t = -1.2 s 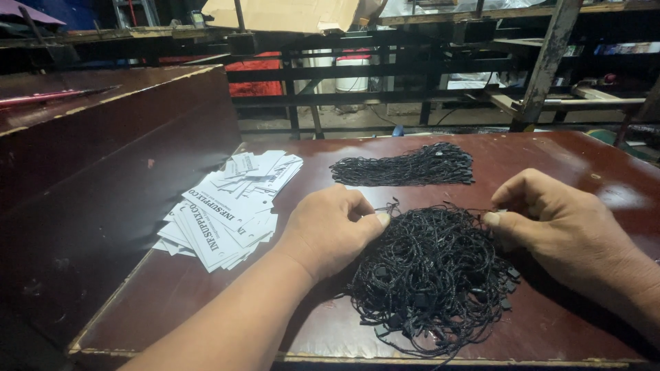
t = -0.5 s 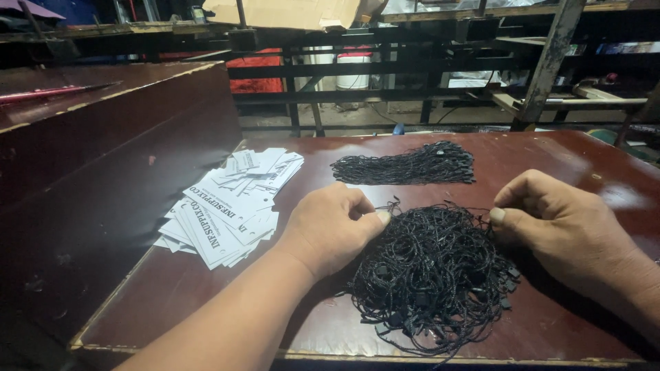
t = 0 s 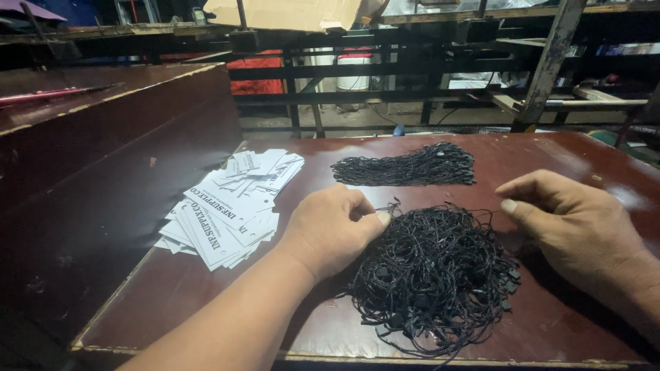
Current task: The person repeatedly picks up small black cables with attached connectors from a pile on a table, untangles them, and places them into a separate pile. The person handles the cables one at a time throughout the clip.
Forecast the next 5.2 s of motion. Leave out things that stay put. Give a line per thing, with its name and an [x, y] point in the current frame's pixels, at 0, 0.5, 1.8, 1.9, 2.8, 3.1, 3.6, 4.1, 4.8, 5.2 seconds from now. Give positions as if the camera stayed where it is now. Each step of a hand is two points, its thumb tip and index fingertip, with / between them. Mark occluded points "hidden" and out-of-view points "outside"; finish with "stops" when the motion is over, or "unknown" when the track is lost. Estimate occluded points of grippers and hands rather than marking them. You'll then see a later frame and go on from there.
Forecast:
thin black cable with connector: hidden hidden [464, 194] [462, 192] [454, 188] [452, 188] [448, 187] [420, 199] [412, 195] [409, 193]
left hand: [386, 215]/[374, 227] [396, 176]/[390, 193] [438, 197]/[428, 202] [429, 180]/[424, 201] [396, 165]/[399, 181] [396, 172]/[394, 178] [387, 170]/[390, 179] [342, 187]/[348, 199] [341, 197]/[345, 188] [360, 200]/[346, 191]
right hand: [507, 207]/[496, 198] [499, 214]/[497, 201] [508, 197]/[501, 198] [508, 197]/[502, 199] [512, 197]/[505, 204] [510, 195]/[506, 205] [507, 198]/[503, 203] [495, 194]/[493, 202] [481, 196]/[474, 192] [469, 203]/[468, 196]

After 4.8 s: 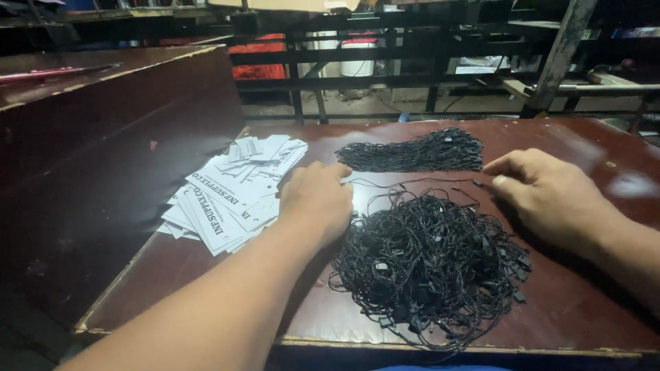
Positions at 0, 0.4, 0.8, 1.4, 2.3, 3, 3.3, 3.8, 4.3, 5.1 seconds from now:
left hand: [347, 182]/[350, 173] [367, 185]/[352, 175] [379, 181]/[356, 171] [366, 164]/[344, 154] [374, 174]/[349, 211] stops
right hand: [493, 181]/[486, 177] [481, 188]/[479, 181] [478, 188]/[481, 178] [487, 178]/[487, 168] [485, 222]/[473, 224] [479, 235]/[492, 242] [482, 221]/[478, 226] [482, 218]/[485, 227] [484, 221]/[504, 229] [486, 221]/[485, 222]

